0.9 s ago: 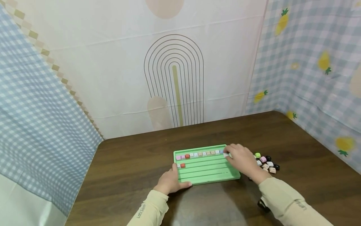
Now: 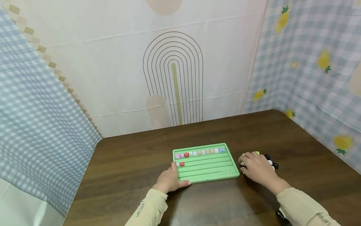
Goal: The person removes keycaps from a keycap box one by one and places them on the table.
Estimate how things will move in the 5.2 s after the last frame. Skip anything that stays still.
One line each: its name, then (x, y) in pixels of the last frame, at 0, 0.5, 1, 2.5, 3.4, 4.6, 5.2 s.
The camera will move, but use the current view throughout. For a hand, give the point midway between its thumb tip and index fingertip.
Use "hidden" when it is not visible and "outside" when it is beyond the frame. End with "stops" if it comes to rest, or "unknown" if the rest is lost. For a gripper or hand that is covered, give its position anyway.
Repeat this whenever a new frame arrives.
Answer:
red keycap: (182, 164) (182, 164) (182, 164) (237, 152) (268, 175) stops
right hand: (241, 165) (207, 157) (184, 163) (236, 153) (268, 176) (181, 163) (179, 163)

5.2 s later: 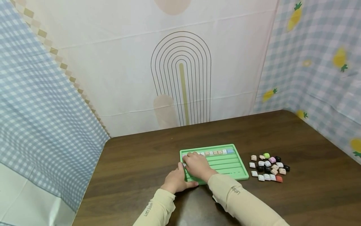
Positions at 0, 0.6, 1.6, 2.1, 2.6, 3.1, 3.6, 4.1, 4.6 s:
white keycap: (184, 164) (199, 156) (285, 176) (284, 179) stops
wide blue keycap: (230, 151) (230, 151) (230, 151) (230, 151) (230, 151) (229, 151) (229, 151) (238, 143) (279, 146)
right hand: (186, 163) (201, 157) (285, 178) (285, 176) (257, 150) (230, 152) (229, 152) (239, 144) (276, 147)

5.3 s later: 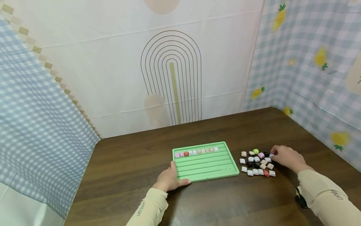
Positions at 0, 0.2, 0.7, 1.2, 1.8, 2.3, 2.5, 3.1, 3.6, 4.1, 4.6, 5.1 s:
white keycap: (216, 149) (216, 149) (216, 149) (215, 149) (216, 148) (238, 138) (254, 138) (260, 149) stops
right hand: (272, 156) (269, 151) (230, 143) (216, 149) (217, 148) (238, 139) (252, 139) (260, 149) (254, 142) (219, 147) (211, 150) (211, 150)

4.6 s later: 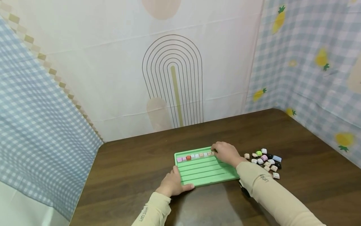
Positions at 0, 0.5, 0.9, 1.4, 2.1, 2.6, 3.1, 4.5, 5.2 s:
beige keycap: (213, 153) (213, 152) (221, 144) (248, 147) (248, 149) stops
beige keycap: (210, 153) (210, 153) (210, 153) (210, 153) (210, 153) (210, 153) (209, 154) (252, 147) (253, 149)
right hand: (214, 153) (214, 153) (222, 144) (247, 147) (239, 143) (212, 152) (209, 154) (252, 147) (240, 141)

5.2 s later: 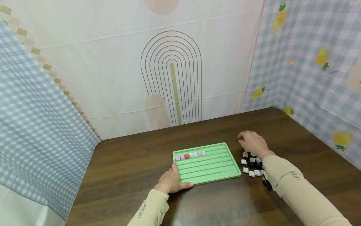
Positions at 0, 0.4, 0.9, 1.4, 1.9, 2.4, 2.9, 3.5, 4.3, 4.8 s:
white keycap: (204, 153) (204, 153) (204, 153) (203, 153) (220, 143) (254, 142) (256, 146) stops
right hand: (239, 140) (214, 148) (204, 153) (204, 153) (220, 144) (253, 142) (257, 145) (228, 139) (199, 154) (203, 149)

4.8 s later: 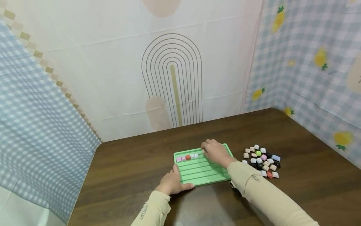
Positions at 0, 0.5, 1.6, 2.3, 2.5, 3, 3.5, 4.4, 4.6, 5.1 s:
beige keycap: (204, 151) (239, 135) hidden (268, 149) (268, 149) (268, 149) (268, 149) (268, 149) (268, 149) hidden
white keycap: (196, 156) (196, 156) (196, 156) (196, 156) (196, 156) (196, 155) (199, 151) (275, 148) (274, 151) hidden
right hand: (204, 150) (238, 135) (264, 142) (210, 145) (199, 153) (197, 155) (200, 151) (274, 148) (276, 152) (256, 139)

